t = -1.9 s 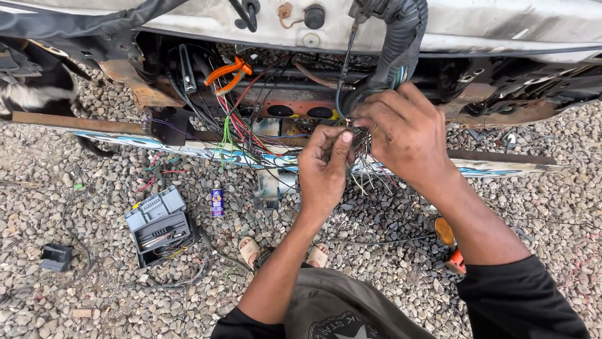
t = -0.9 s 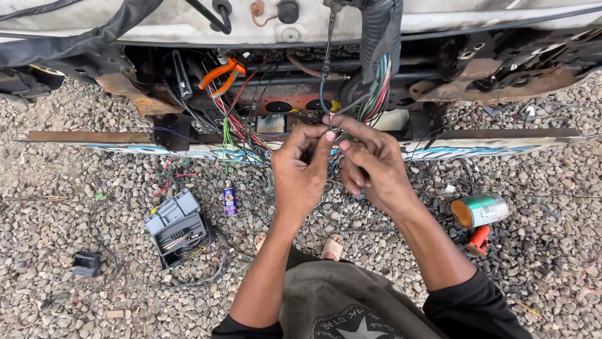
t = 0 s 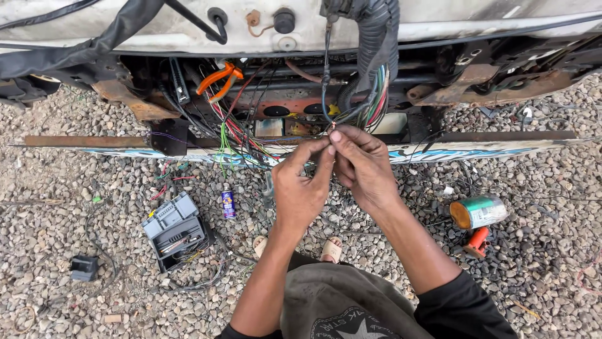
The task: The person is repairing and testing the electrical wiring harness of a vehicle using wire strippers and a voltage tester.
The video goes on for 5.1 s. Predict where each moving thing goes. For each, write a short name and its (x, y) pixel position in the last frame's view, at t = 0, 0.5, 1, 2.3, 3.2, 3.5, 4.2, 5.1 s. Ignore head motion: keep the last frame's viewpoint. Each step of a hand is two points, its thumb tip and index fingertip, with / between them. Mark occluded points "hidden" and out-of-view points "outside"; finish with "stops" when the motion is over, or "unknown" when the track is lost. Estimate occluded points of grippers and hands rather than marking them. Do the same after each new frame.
left hand: (328, 148)/(324, 142) (328, 129)/(335, 126) (335, 133)/(334, 123) (318, 119)/(336, 110) (325, 125)/(324, 116) (339, 134)/(336, 120) (340, 141)/(340, 129) (327, 135)/(327, 123)
right hand: (340, 137)/(332, 134) (338, 132)/(330, 132) (336, 131)/(328, 135) (347, 134)/(340, 137) (340, 136)/(334, 136) (339, 136)/(337, 132) (338, 137)/(336, 135) (334, 127)/(336, 122)

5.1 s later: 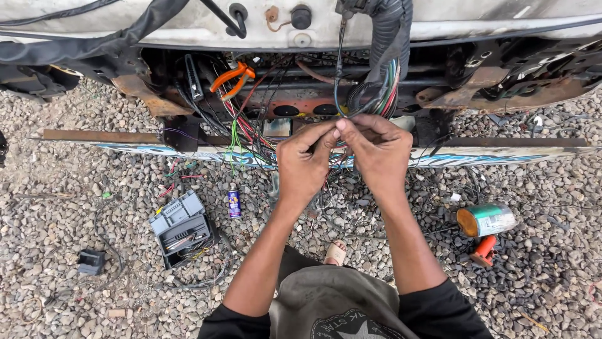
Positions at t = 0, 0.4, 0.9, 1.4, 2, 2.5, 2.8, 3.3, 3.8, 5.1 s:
multicolored wiring harness with gray sleeve: (387, 96) (387, 95) (386, 95) (387, 96) (387, 95) (388, 95) (390, 94) (385, 95) (388, 94) (318, 215)
length of black wire: hidden (339, 140) (338, 134) (340, 135) (341, 139) (336, 134) (337, 131) (339, 132) (332, 163) outside
left hand: (338, 132)/(338, 120) (335, 133)/(335, 127) (333, 134)/(341, 140) (338, 142)/(335, 138) (339, 143)/(338, 140) (333, 139)/(331, 134) (333, 141)/(329, 134) (340, 141)/(343, 144) (332, 171)/(333, 175) (293, 328)/(302, 316)
right hand: (345, 124)/(347, 120) (351, 127)/(343, 126) (348, 128)/(338, 128) (360, 140)/(345, 130) (360, 127)/(336, 128) (348, 129)/(345, 125) (351, 131)/(347, 123) (349, 122)/(337, 127) (344, 143)/(327, 148) (301, 337)/(301, 325)

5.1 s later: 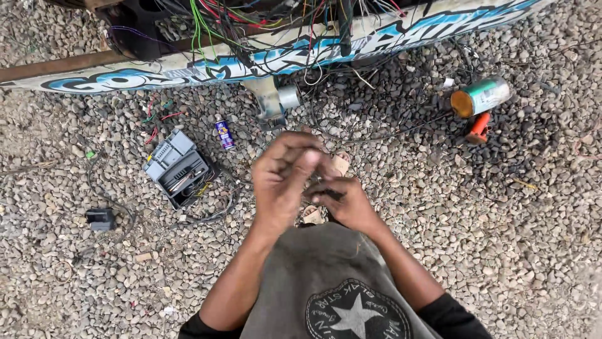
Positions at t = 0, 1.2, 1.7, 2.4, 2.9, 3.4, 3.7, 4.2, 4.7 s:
multicolored wiring harness with gray sleeve: (315, 9) (315, 9) outside outside outside outside outside outside outside
length of black wire: (320, 193) (466, 206) (425, 119) (402, 107) (404, 112) (404, 128) (423, 150) (532, 201) (579, 222)
left hand: (311, 152)/(317, 144) (357, 104)/(354, 91) outside outside outside outside outside outside outside
right hand: (319, 200)/(317, 191) (475, 173)/(456, 171) (480, 90)/(444, 94) (453, 81)/(421, 84) (447, 82)/(416, 87) (449, 105)/(419, 106) (472, 132)/(442, 131) (583, 176)/(543, 175) outside/(578, 209)

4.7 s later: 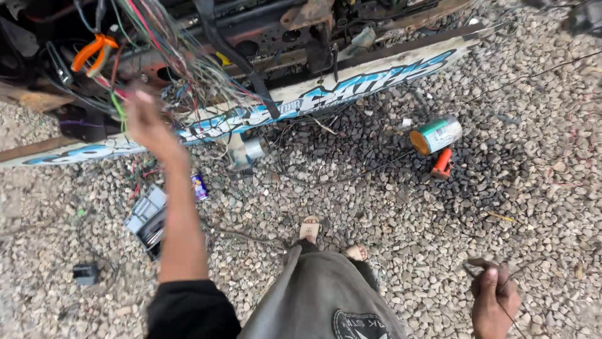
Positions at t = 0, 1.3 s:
length of black wire: (473, 275) outside
left hand: (158, 102)/(152, 92) outside
right hand: (492, 267)/(473, 260) outside

